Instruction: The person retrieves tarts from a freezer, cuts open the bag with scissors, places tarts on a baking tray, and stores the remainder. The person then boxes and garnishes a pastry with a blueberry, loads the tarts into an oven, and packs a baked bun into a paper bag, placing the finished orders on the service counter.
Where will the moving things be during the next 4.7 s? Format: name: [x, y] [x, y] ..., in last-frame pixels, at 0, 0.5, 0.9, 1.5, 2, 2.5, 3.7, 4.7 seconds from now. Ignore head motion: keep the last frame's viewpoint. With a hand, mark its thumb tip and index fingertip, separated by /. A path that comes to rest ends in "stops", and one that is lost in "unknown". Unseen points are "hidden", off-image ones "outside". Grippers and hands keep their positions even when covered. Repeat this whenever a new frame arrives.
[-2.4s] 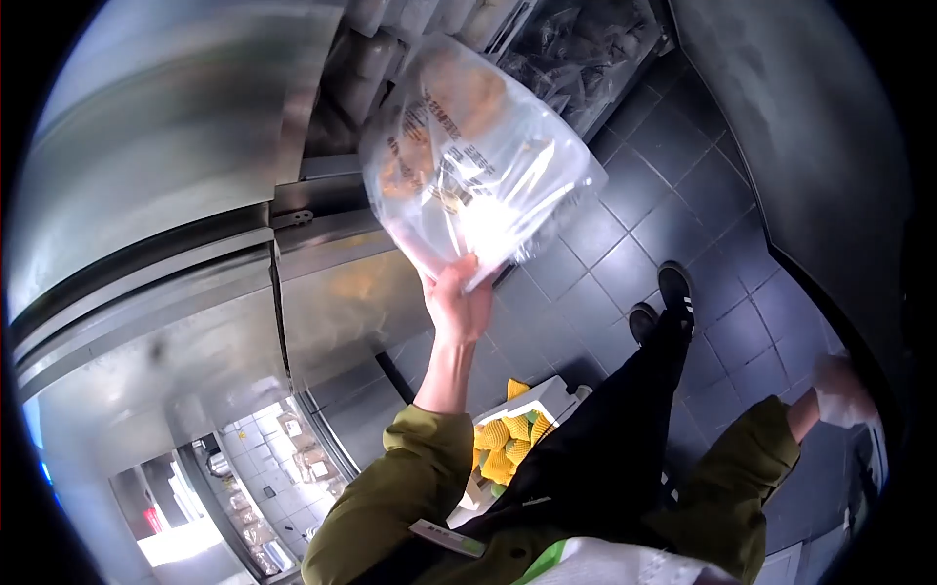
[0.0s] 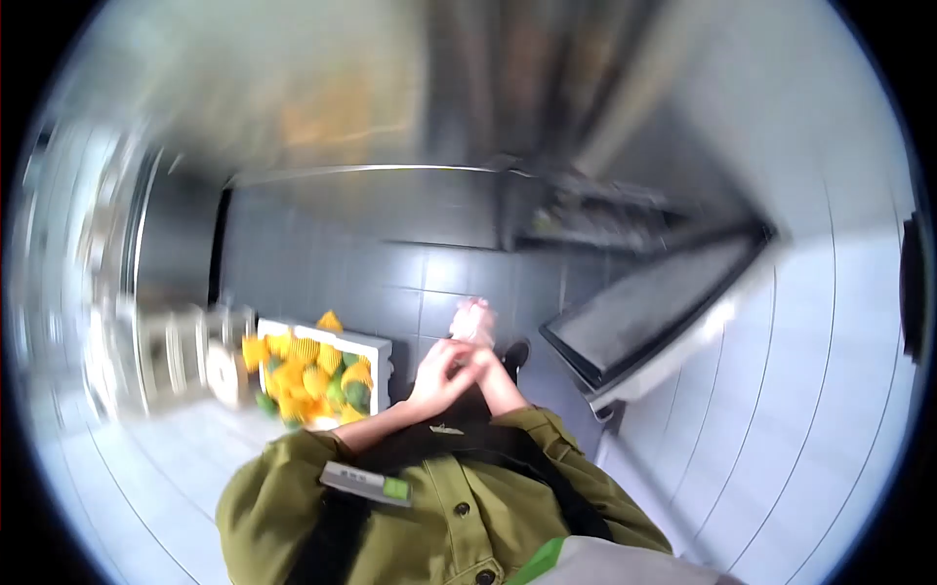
beige clamshell box: hidden hidden [80, 234] [80, 234] [76, 242] [76, 245] [78, 224] [145, 179]
steel fridge door: hidden [187, 150] [187, 150] [187, 150] hidden hidden hidden [192, 123]
left hand: [477, 367]/[472, 347] [208, 296]/[207, 297] [161, 282]/[160, 282] [108, 275]/[107, 274] [105, 255]/[105, 260] [103, 250]/[102, 255] [72, 228]/[74, 229] [139, 181]/[140, 181]
right hand: [474, 301]/[470, 308] [204, 268]/[208, 290] [159, 285]/[158, 287] [80, 249]/[82, 250] [75, 242]/[76, 240] [75, 242]/[76, 242] [70, 211]/[72, 214] [166, 127]/[173, 118]

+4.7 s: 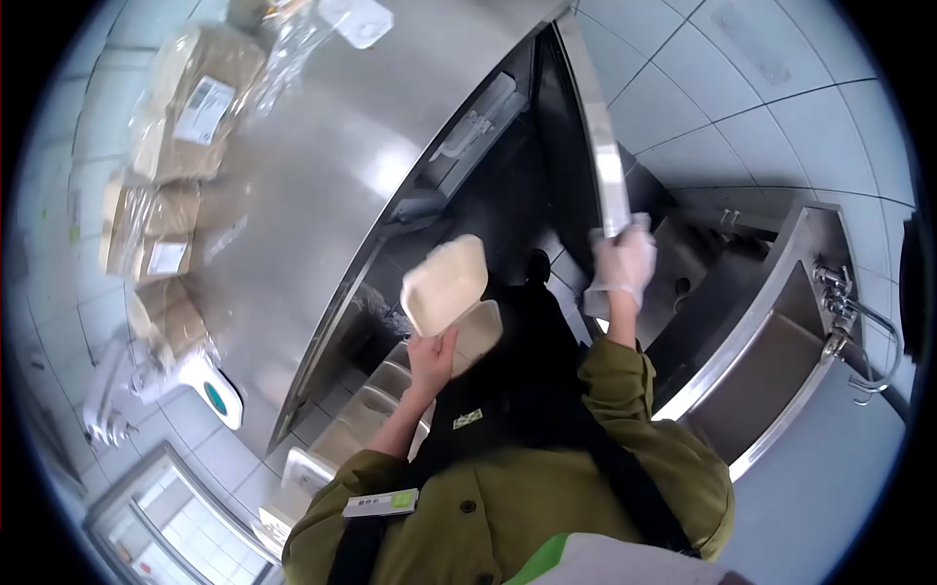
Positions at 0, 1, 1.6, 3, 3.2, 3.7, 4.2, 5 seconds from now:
beige clamshell box: [455, 304] [516, 203] [519, 211] [506, 206] [498, 204] [498, 240] [490, 242] [494, 230]
steel fridge door: [589, 161] [554, 149] stops
white plastic bin lid: [476, 124] [433, 100] [411, 97] [409, 121] [406, 136] [354, 132] [330, 174] [343, 156]
left hand: [452, 331]/[450, 321] [514, 203]/[505, 208] [517, 207]/[511, 210] [499, 210]/[500, 206] [495, 210]/[495, 206] [496, 218]/[500, 209] [497, 215]/[497, 205] [490, 208]/[495, 196]
right hand: [610, 231]/[637, 218] [483, 91]/[479, 94] [460, 83]/[459, 80] [453, 62]/[444, 59] [443, 91]/[440, 73] [355, 95]/[351, 91] [322, 128]/[314, 125] [338, 104]/[336, 101]

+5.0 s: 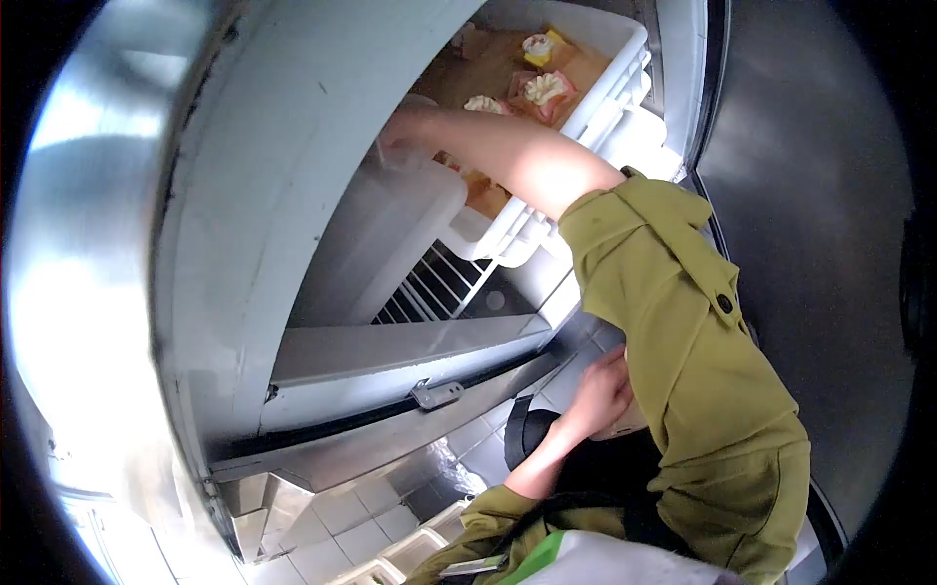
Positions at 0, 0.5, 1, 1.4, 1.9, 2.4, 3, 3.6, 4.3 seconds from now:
beige clamshell box: [630, 421] [631, 409] [647, 387] [645, 402] [615, 389] [591, 389] [588, 373] [625, 323] [656, 334]
white plastic bin lid: [378, 241] [386, 206] [419, 196] [399, 195] [416, 206] stops
pink cream-topped pastry: hidden hidden hidden hidden hidden hidden hidden [569, 57] [656, 371]
left hand: [629, 380]/[643, 353] [638, 376]/[640, 362] [642, 386]/[640, 379] [644, 387]/[648, 373] [618, 370]/[613, 363] [595, 368]/[601, 357] [594, 353]/[591, 347] [615, 321]/[621, 318] [636, 306]/[650, 308]
right hand: [362, 153]/[362, 149] [380, 94]/[375, 90] [398, 57]/[381, 47] [421, 74]/[401, 66] [485, 29]/[471, 18] [492, 46]/[483, 33] [495, 48]/[487, 34] [578, 95]/[562, 45] [661, 365]/[660, 272]

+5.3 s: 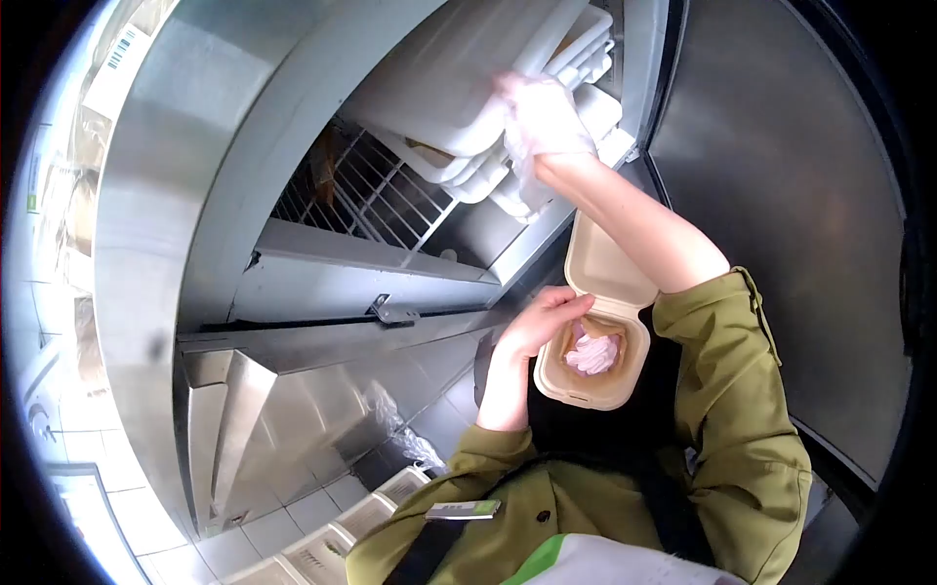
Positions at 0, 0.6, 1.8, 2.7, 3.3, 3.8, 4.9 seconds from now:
beige clamshell box: [602, 314] [596, 316] hidden [124, 367] [44, 263] stops
pink cream-topped pastry: [591, 352] [588, 355] hidden [121, 404] [104, 356] stops
right hand: [500, 75]/[502, 93] [475, 113]/[467, 126] unknown

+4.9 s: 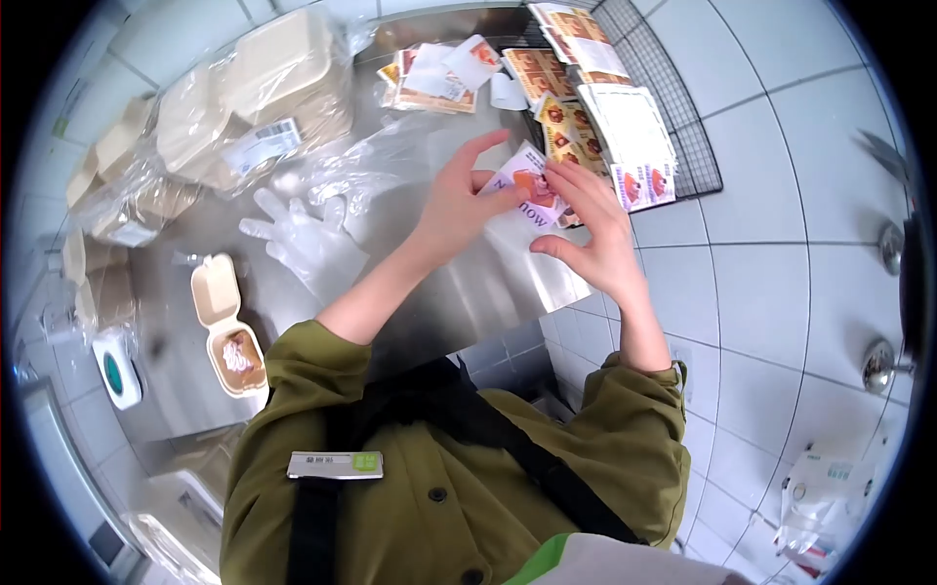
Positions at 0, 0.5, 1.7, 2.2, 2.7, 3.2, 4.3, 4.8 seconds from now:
beige clamshell box: [225, 325] [225, 325] [222, 345] [223, 356] [215, 359] [230, 341] [211, 328] [211, 328]
purple Naisnow sticker: [529, 187] [542, 226] [277, 229] [226, 333] [229, 341] [212, 312] hidden hidden
clear disposable glove: [310, 246] [310, 246] [310, 246] [310, 246] [310, 246] [310, 246] [305, 323] [303, 267]
left hand: [523, 198]/[510, 143] [513, 253]/[535, 180] [201, 329]/[197, 331] [203, 344]/[198, 346] [205, 344]/[199, 347] [201, 334]/[198, 335] [262, 345]/[268, 340] [293, 387]/[292, 382]
right hand: [545, 226]/[554, 180] [570, 216]/[561, 226] [247, 286]/[248, 256] [210, 376]/[195, 340] [215, 383]/[195, 350] [326, 298]/[341, 293] [281, 312]/[295, 318] [335, 342]/[332, 320]

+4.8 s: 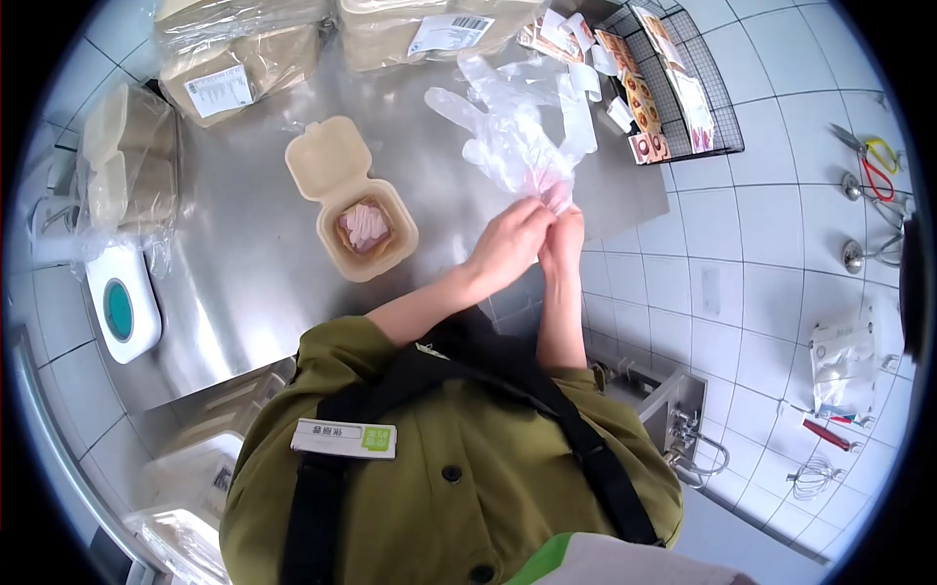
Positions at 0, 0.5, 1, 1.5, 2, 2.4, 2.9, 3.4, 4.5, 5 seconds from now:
beige clamshell box: [350, 197] [350, 197] [352, 197] [336, 340] outside outside outside outside outside outside
pink cream-topped pastry: [363, 227] [363, 227] [363, 227] [375, 387] outside outside outside outside outside outside
clear disposable glove: [512, 135] [553, 175] hidden hidden hidden hidden hidden hidden hidden hidden
left hand: [541, 223]/[550, 214] [545, 247]/[549, 239] [329, 245]/[327, 251] [363, 409]/[376, 411] outside outside outside outside outside outside
right hand: [551, 198]/[541, 182] [581, 166]/[547, 131] [548, 123]/[490, 104] [366, 204]/[301, 211] outside outside outside outside outside outside

